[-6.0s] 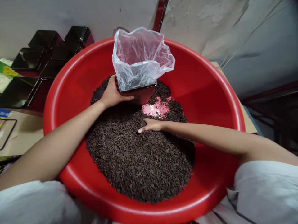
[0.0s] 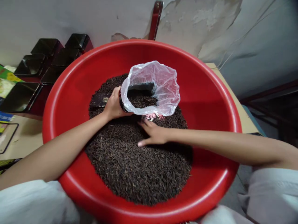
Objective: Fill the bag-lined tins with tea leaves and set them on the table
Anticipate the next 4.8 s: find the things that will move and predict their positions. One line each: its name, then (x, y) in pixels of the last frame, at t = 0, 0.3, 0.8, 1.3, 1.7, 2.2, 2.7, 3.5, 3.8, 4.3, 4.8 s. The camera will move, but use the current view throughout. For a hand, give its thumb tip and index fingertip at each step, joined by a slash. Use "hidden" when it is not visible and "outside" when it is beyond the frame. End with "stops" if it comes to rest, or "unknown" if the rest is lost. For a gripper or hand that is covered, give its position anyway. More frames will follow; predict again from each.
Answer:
clear plastic liner bag: (152, 88) (153, 91) (154, 92) (154, 91) (155, 93) (146, 98) (147, 87) (145, 91) (155, 90) stops
handful of dark tea leaves: hidden hidden hidden (143, 141) (154, 137) (167, 74) (143, 92) hidden hidden hidden hidden
left hand: (134, 113)/(127, 88) (134, 111)/(126, 87) (135, 114)/(128, 87) (134, 113)/(127, 88) (135, 114)/(129, 87) (135, 111)/(129, 86) (134, 113)/(128, 86) (136, 113)/(131, 83) (135, 114)/(130, 86) stops
right hand: (138, 147)/(138, 123) (132, 127)/(131, 116) (134, 152)/(125, 134) (142, 155)/(140, 146) (155, 165)/(149, 150) (146, 95)/(148, 86) (140, 95)/(134, 88) (137, 90)/(139, 88) (140, 181)/(133, 164) (112, 160)/(93, 132) (126, 161)/(114, 144)

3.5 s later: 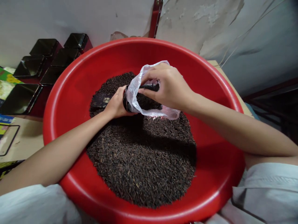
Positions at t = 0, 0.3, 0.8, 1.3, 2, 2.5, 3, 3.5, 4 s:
dark rectangular tea tin: (133, 100) (139, 100) (139, 99) (141, 98) (143, 103) (142, 101) (140, 101) (137, 101) (138, 93)
clear plastic liner bag: (147, 91) (157, 90) (157, 89) (158, 90) (161, 98) (159, 93) (159, 89) (157, 100) (147, 73)
handful of dark tea leaves: hidden hidden hidden hidden hidden (138, 138) (178, 126) (163, 99) hidden
left hand: (137, 113)/(132, 82) (137, 115)/(131, 86) (135, 114)/(131, 87) (136, 114)/(132, 86) (136, 116)/(135, 88) (137, 115)/(132, 86) (138, 115)/(135, 89) (138, 116)/(136, 88) (139, 106)/(123, 84)
right hand: (139, 90)/(141, 88) (144, 184)/(137, 167) (115, 162)/(94, 133) (128, 163)/(116, 145) (151, 173)/(137, 146) (138, 158)/(134, 147) (182, 150)/(156, 129) (158, 95)/(154, 83) (167, 134)/(167, 130)

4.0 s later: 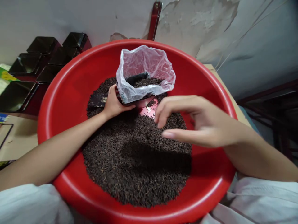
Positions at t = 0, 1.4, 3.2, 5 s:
dark rectangular tea tin: (136, 93) (140, 110) hidden (135, 104)
clear plastic liner bag: (145, 73) (156, 113) hidden (146, 89)
left hand: (136, 106)/(121, 84) (134, 118)/(133, 96) unknown
right hand: (162, 132)/(162, 128) (141, 160)/(130, 138) (182, 75)/(176, 82) (155, 119)/(153, 114)

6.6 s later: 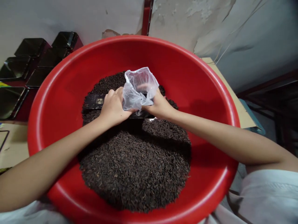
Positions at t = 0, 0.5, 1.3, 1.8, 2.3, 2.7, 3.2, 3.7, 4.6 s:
dark rectangular tea tin: (139, 108) (136, 107) (136, 107) (142, 111) (143, 112) (143, 116) (143, 116) (138, 106) (134, 105)
clear plastic liner bag: (140, 89) (139, 89) (143, 94) (154, 105) (158, 101) (156, 116) (159, 114) (149, 90) (141, 87)
left hand: (137, 109)/(129, 96) (133, 106)/(123, 77) (128, 106)/(124, 79) (137, 123)/(136, 89) (138, 122)/(138, 92) (140, 130)/(136, 96) (139, 128)/(135, 95) (136, 120)/(131, 86) (130, 124)/(128, 86)
right hand: (139, 107)/(136, 91) (148, 87)/(138, 86) (163, 78)/(142, 83) (158, 75)/(163, 77) (138, 132)/(147, 135) (154, 114)/(145, 122) (156, 120)/(147, 123) (172, 84)/(165, 72) (150, 113)/(139, 87)

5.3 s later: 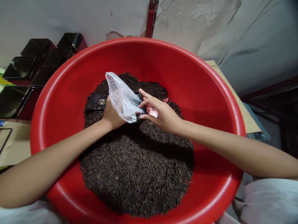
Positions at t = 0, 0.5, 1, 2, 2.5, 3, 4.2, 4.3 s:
dark rectangular tea tin: (135, 107) (141, 114) stops
clear plastic liner bag: (124, 100) (132, 102) (142, 104) (132, 107) (141, 109) (144, 109) (139, 104) (139, 104)
left hand: (140, 111)/(133, 102) (137, 114)/(132, 96) (139, 115)/(141, 92) (138, 110)/(129, 112) (142, 117)/(138, 114) (146, 124)/(146, 103) (107, 111)/(108, 100) (106, 110)/(106, 100)
right hand: (140, 116)/(139, 110) (144, 102)/(144, 103) (146, 100)/(148, 97) (139, 111)/(141, 109) (143, 99)/(150, 105) (148, 102)/(153, 106) (137, 118)/(138, 89) (142, 108)/(142, 82)

